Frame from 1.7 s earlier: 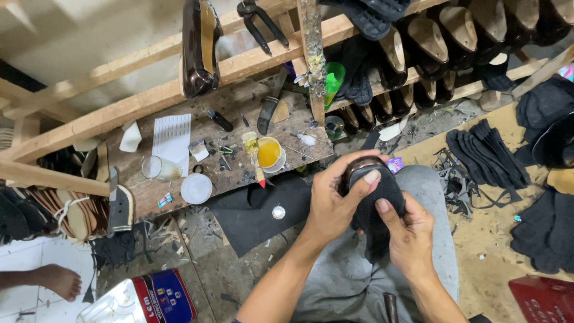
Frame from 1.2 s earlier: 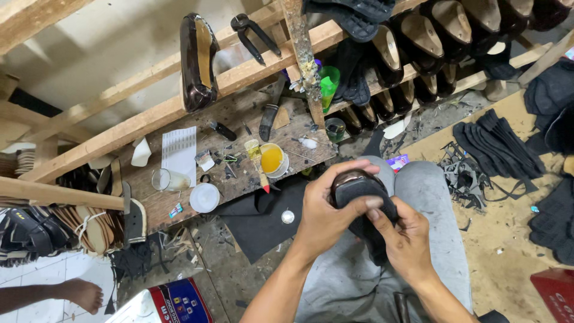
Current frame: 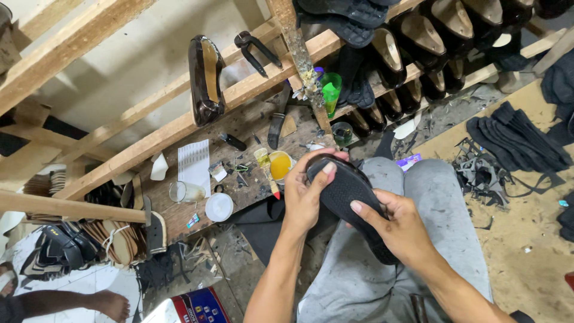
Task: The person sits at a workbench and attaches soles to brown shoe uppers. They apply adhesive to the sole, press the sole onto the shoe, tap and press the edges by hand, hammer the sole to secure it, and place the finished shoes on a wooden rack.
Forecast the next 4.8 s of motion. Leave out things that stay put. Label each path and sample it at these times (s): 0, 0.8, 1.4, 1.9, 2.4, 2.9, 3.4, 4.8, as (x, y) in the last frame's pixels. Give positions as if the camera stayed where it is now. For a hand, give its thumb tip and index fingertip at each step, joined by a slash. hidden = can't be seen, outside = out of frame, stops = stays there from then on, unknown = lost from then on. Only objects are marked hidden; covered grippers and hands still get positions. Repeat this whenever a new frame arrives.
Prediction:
brown shoe on a last with black sole: (350, 203) (349, 173) (349, 175) (345, 183) (395, 183) (412, 260) (407, 263) (412, 255)
left hand: (331, 167)/(333, 151) (320, 129)/(322, 121) (327, 136)/(323, 123) (339, 171)/(322, 151) (369, 182)/(351, 172) (403, 302)/(387, 272) (400, 249)/(393, 228) (407, 242)/(392, 205)
right hand: (355, 206)/(352, 209) (362, 173)/(358, 188) (361, 172)/(359, 185) (356, 184)/(354, 197) (438, 207)/(442, 193) (419, 252)/(446, 217) (413, 260)/(434, 232) (418, 253)/(451, 184)

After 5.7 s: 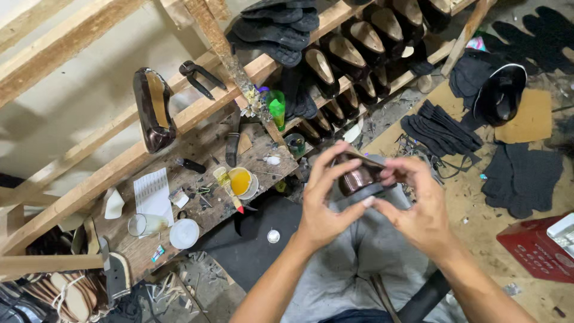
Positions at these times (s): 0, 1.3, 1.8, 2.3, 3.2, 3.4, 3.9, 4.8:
brown shoe on a last with black sole: (361, 179) (333, 192) (332, 193) (336, 193) (348, 193) (348, 193) (345, 196) (341, 202)
left hand: (368, 201)/(353, 159) (313, 203)/(301, 180) (319, 202)/(300, 189) (346, 210)/(336, 180) (354, 202)/(346, 178) (360, 204)/(353, 175) (377, 201)/(372, 175) (371, 210)/(361, 173)
right hand: (368, 205)/(390, 162) (333, 204)/(338, 183) (327, 201)/(335, 182) (358, 203)/(359, 193) (363, 201)/(363, 175) (366, 204)/(363, 170) (384, 198)/(383, 176) (381, 196)/(393, 147)

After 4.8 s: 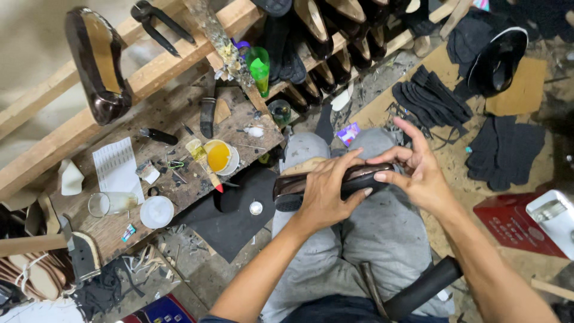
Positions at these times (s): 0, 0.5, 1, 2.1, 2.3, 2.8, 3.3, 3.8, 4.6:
brown shoe on a last with black sole: (332, 181) (342, 162) (338, 187) (324, 183) (318, 185) (344, 180) (342, 177) (325, 180) (314, 181)
left hand: (365, 191)/(356, 150) (332, 175)/(307, 143) (326, 201)/(321, 175) (312, 197)/(302, 178) (299, 196)/(291, 176) (324, 197)/(317, 187) (324, 192)/(315, 186) (319, 189)/(309, 168) (290, 186)/(291, 171)
right hand: (375, 175)/(393, 121) (349, 179)/(369, 126) (340, 195)/(348, 182) (324, 194)/(339, 169) (332, 204)/(335, 165) (363, 197)/(358, 161) (360, 190)/(356, 159) (335, 192)/(330, 158) (331, 192)/(313, 160)

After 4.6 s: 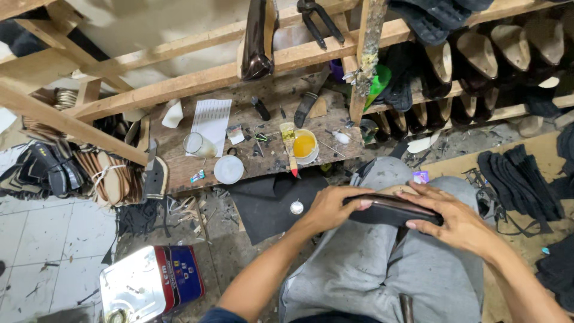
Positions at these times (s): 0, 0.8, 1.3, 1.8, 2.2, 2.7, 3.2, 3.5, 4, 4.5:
brown shoe on a last with black sole: (391, 208) (400, 276) (396, 276) (397, 276) (396, 233) (407, 222) (407, 230) (409, 228) (420, 226) (428, 236)
metal hammer with black handle: (407, 309) (407, 309) (407, 309) (407, 309) (407, 309) (407, 309) (407, 309) outside (559, 320) (527, 298)
left hand: (366, 202)/(371, 189) (417, 267)/(413, 223) (405, 277)/(397, 235) (402, 292)/(389, 235) (404, 249)/(391, 208) (411, 240)/(398, 188) (399, 194)/(406, 163) (403, 193)/(405, 162) (414, 193)/(422, 179) (424, 204)/(434, 195)
right hand: (404, 225)/(397, 188) (413, 246)/(412, 226) (405, 256)/(410, 233) (394, 275)/(410, 238) (389, 285)/(413, 238) (404, 277)/(401, 238) outside/(436, 310) outside outside/(536, 317) (515, 297)/(496, 292)

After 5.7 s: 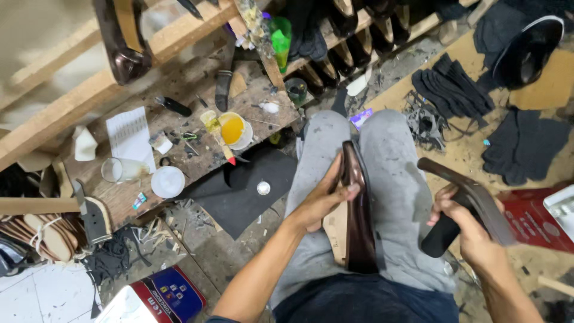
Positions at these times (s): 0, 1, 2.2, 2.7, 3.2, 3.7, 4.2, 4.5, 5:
brown shoe on a last with black sole: (355, 214) (359, 228) (362, 219) (356, 211) (367, 133) (372, 151) (377, 159) stops
metal hammer with black handle: (459, 206) (425, 221) (414, 156) (412, 154) (437, 177) (486, 215) (507, 226) (508, 235) (536, 218)
left hand: (356, 188)/(348, 150) (363, 143)/(389, 170) (363, 148)/(388, 173) (357, 129)/(387, 149) (370, 66)/(413, 94) (395, 97)/(425, 122) (413, 124)/(434, 150) (424, 135)/(440, 158) (433, 142)/(442, 164)
right hand: (443, 204)/(439, 202) (409, 214)/(403, 204) (400, 173)/(396, 166) (402, 155)/(391, 148) (439, 169)/(436, 148) (445, 202)/(449, 178) (456, 213)/(452, 192) (454, 220)/(453, 197) (465, 212)/(459, 188)

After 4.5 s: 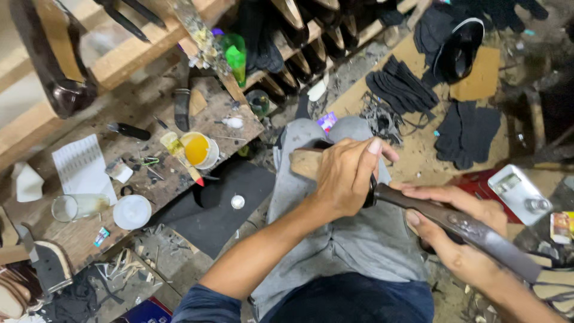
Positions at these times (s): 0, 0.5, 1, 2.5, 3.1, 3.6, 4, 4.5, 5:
brown shoe on a last with black sole: (339, 170) (340, 169) (333, 171) (341, 185) (344, 187) (343, 188) (343, 189) (344, 189) (343, 224)
metal hammer with black handle: (453, 226) (471, 210) (461, 171) (433, 273) (433, 258) (425, 239) (416, 207) (403, 181) (406, 223)
left hand: (375, 142)/(392, 160) (384, 147)/(395, 165) (374, 152)/(388, 162) (356, 200)/(340, 190) (364, 208)/(334, 191) (364, 214)/(332, 192) (362, 215)/(335, 192) (363, 213)/(344, 192) (338, 187)/(333, 171)
right hand: (411, 214)/(408, 193) (419, 206)/(412, 185) (411, 180)/(398, 170) (410, 257)/(406, 244) (405, 243)/(404, 230) (404, 224)/(399, 216) (393, 197)/(389, 192) (384, 169)/(380, 164) (403, 208)/(383, 203)

